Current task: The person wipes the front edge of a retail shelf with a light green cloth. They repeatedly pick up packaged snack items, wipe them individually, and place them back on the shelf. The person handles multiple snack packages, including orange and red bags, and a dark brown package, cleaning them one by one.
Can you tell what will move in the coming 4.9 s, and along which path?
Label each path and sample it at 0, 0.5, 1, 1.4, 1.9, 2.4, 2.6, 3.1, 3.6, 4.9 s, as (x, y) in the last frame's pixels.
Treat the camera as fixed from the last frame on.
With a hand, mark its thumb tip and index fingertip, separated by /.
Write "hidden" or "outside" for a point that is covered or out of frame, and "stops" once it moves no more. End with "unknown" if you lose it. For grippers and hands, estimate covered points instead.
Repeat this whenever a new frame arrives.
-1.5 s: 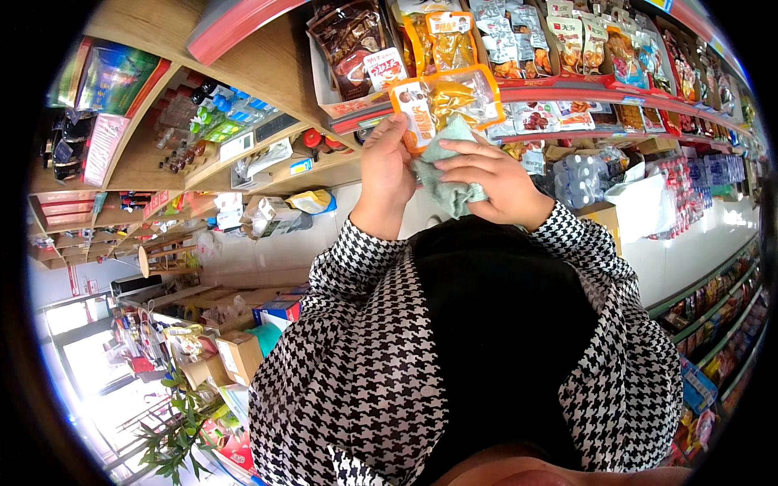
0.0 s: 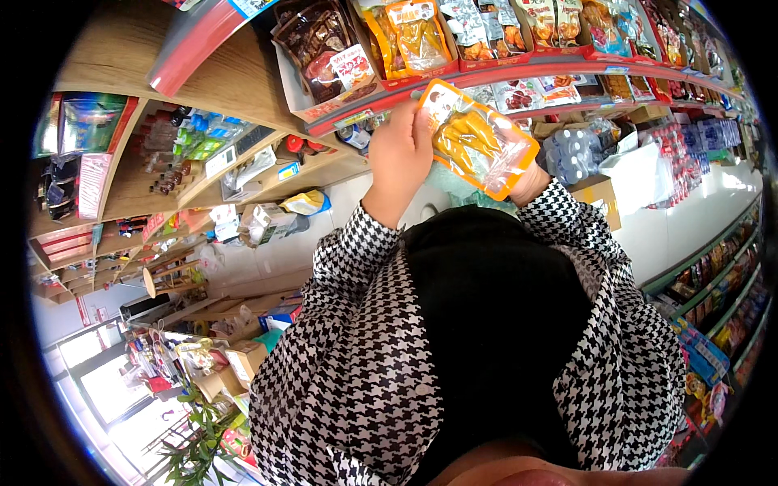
light green cloth: (468, 191) (483, 160) (490, 154) (499, 156) (509, 158) (477, 154) (469, 156) (469, 159) (463, 163) (477, 108)
orange snack packet: (477, 139) (433, 127) (384, 55) (418, 36) (422, 31) (428, 35) stops
bunch of red and white snack packets: (353, 68) (353, 68) (353, 68) (353, 68) (353, 68) (353, 68) (353, 68) (356, 64) (340, 62) (458, 140)
left hand: (428, 113)/(421, 111) (393, 107)/(384, 101) (347, 37)/(342, 33) (408, 4)/outside (418, 17)/outside (336, 62)/(320, 48) (339, 69)/(326, 59) (383, 61)/(367, 56) (371, 53)/(370, 52) (441, 119)/(456, 106)
right hand: (495, 110)/(456, 107) (506, 124)/(469, 121) (523, 127)/(484, 120) unknown

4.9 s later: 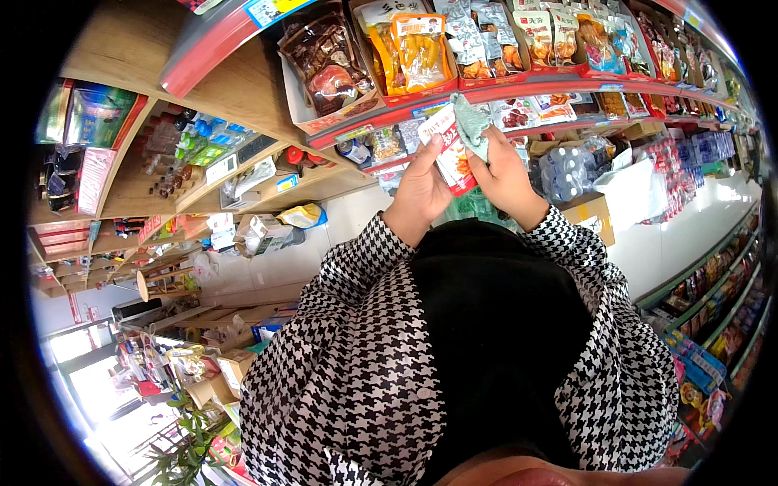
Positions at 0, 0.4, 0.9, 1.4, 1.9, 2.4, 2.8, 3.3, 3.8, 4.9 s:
light green cloth: (472, 124) (489, 134) (486, 135) (461, 143) (488, 190) (508, 151) (506, 156) (539, 144) (501, 149) (447, 127)
bunch of red and white snack packets: (450, 151) (479, 161) (477, 168) (485, 197) (466, 154) (486, 177) (485, 181) (466, 177) (473, 170) (433, 149)
left hand: (436, 134)/(451, 122) (447, 148)/(477, 132) (448, 146)/(471, 132) (442, 148)/(474, 132) (400, 135)/(441, 115) (436, 140)/(474, 136) (458, 157)/(483, 150) (446, 158)/(464, 145) (458, 155)/(476, 146) (432, 131)/(453, 123)
right hand: (469, 157)/(476, 132) (482, 167)/(485, 145) (487, 164)/(487, 136) (473, 182)/(464, 148) (503, 199)/(491, 183) (493, 163)/(499, 135) (483, 169)/(487, 150) (514, 148)/(511, 135) (491, 147)/(478, 150) (455, 151)/(440, 122)

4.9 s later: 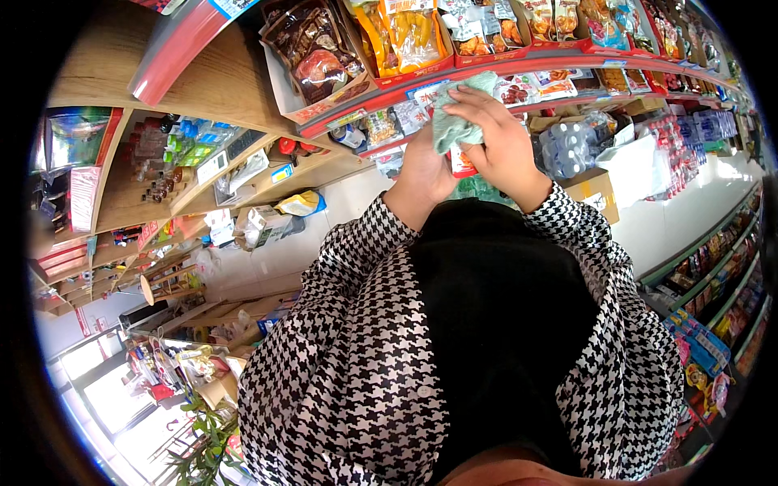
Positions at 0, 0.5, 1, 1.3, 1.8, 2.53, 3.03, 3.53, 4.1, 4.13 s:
light green cloth: (457, 112) (463, 122) (506, 143) (504, 115) (538, 130) (510, 127) (524, 122) (460, 122) (496, 180) (499, 178)
bunch of red and white snack packets: (457, 148) (457, 153) (433, 119) (442, 122) (435, 122) (468, 142) (460, 138) (466, 170) (448, 134) (450, 134)
left hand: (439, 115)/(461, 105) (447, 121)/(456, 110) (415, 110)/(419, 95) (434, 120)/(436, 99) (424, 120)/(429, 102) (455, 134)/(475, 121) (452, 130)/(468, 120) (456, 135)/(471, 126) (424, 117)/(451, 114) (424, 117)/(450, 113)
right hand: (466, 137)/(450, 107) (482, 143)/(457, 125) (507, 142)/(502, 125) (487, 133)/(494, 110) (520, 110)/(511, 100) (496, 123)/(484, 115) (531, 110)/(530, 99) (478, 152)/(460, 126) (502, 180)/(488, 168) (504, 175)/(492, 162)

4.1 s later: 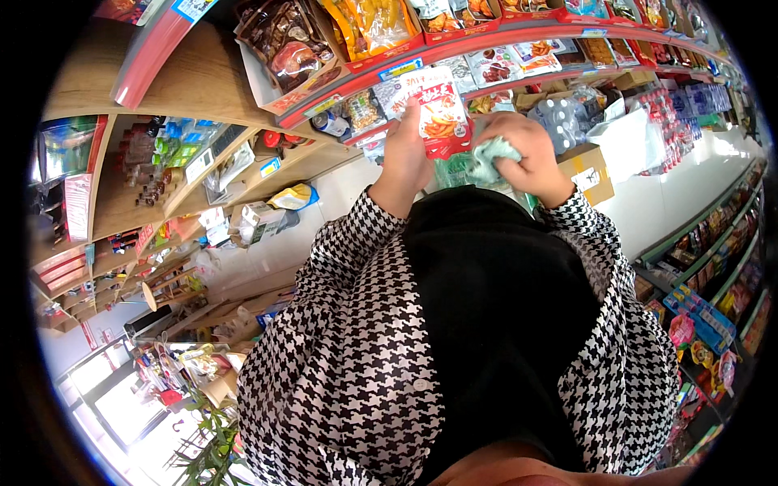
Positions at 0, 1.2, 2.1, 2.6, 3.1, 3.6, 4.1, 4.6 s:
light green cloth: (491, 156) (504, 116) (430, 108) (451, 160) (492, 126) (492, 143) (486, 142) (457, 98)
bunch of red and white snack packets: (439, 113) (450, 116) (445, 145) (425, 119) (427, 124) (459, 136) (455, 139) (412, 71)
left hand: (410, 97)/(437, 92) (425, 99)/(440, 89) (421, 100)/(443, 92) (408, 97)/(434, 94) (412, 105)/(419, 101) (452, 129)/(443, 111) (447, 135)/(433, 121) (413, 75)/(360, 47)
right hand: (497, 152)/(484, 139) (484, 108)/(481, 98) (449, 128)/(421, 110) (463, 162)/(441, 151) (478, 124)/(483, 120) (475, 145)/(473, 138) (468, 144)/(459, 134) (438, 90)/(437, 85)

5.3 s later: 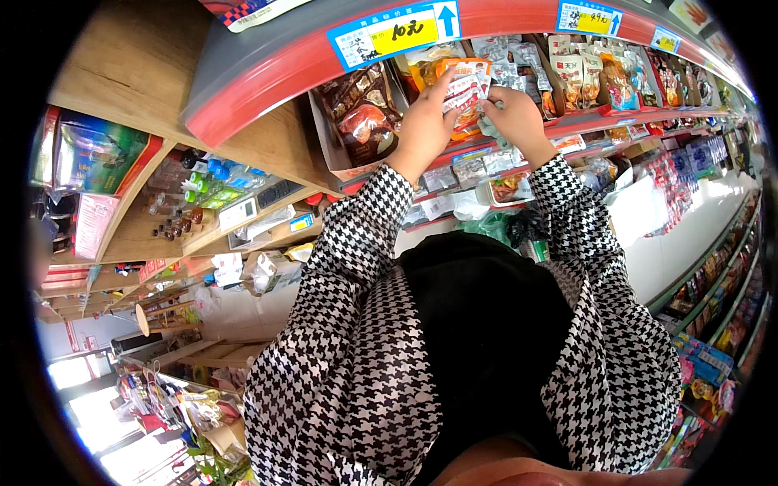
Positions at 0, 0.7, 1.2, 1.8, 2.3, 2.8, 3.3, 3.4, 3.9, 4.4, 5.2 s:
light green cloth: (491, 124) (497, 127) (492, 133) (483, 142) (464, 141) (432, 174) (435, 152) (428, 145) (399, 139) (396, 137) (459, 164)
bunch of red and white snack packets: (466, 97) (476, 104) (481, 101) stops
dark brown snack package: (362, 115) (362, 115) (362, 115) (362, 115) (362, 115) (362, 115) (367, 109) (367, 108) (365, 100) (363, 103) (403, 138)
left hand: (458, 112)/(450, 70) (466, 109)/(460, 75) (479, 121)/(479, 92) (381, 115)/(364, 91) (401, 185)/(352, 98) (425, 199)/(396, 118) (376, 131)/(367, 115) (371, 125)/(362, 113) (368, 111)/(354, 98) (358, 112)/(319, 88) (385, 134)/(355, 104)
right hand: (481, 103)/(488, 103) (490, 110)/(496, 105) (488, 116)/(500, 86) (480, 122)/(483, 103) (477, 107)/(470, 109) (427, 172)/(416, 155) (424, 136)/(417, 121) (417, 120)/(412, 97) (379, 110)/(392, 92) (382, 103)/(386, 83) (448, 125)/(438, 88)

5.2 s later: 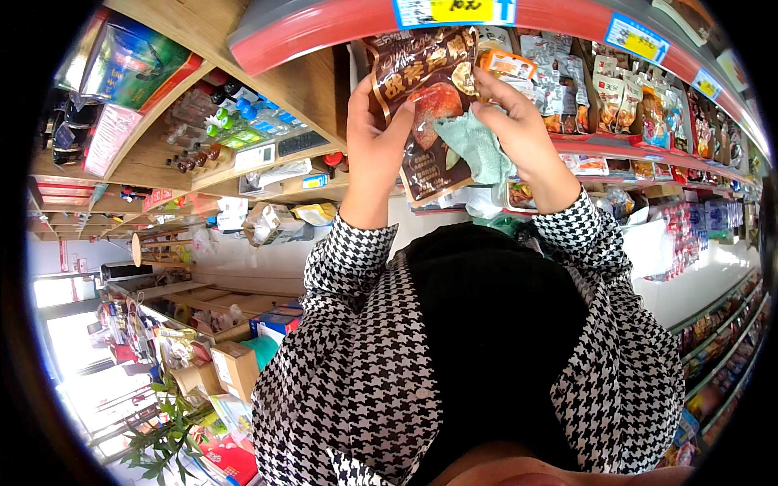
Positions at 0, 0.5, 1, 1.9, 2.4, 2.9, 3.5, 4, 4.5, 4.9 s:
light green cloth: (477, 147) (540, 207) (623, 171) (599, 196) (622, 207) (582, 220) (580, 235) (570, 269) (623, 202) (590, 201)
dark brown snack package: (428, 109) (505, 162) (543, 210) (565, 257) (577, 249) (571, 237) (581, 232) (559, 211) (542, 221) (550, 227)
left hand: (411, 102)/(388, 68) (462, 133)/(479, 120) (509, 180)/(517, 173) (540, 231)/(548, 217) (555, 220)/(563, 211) (547, 214)/(560, 202) (548, 207)/(575, 209) (518, 194)/(552, 179) (501, 205)/(527, 186) (512, 211)/(536, 189)
right hand: (473, 107)/(472, 72) (546, 171)/(542, 136) (634, 170)/(641, 148) (590, 214)/(594, 192) (627, 209)/(627, 190) (567, 247)/(572, 223) (579, 254)/(574, 245) (576, 282)/(569, 284) (637, 200)/(633, 182) (583, 229)/(583, 217)

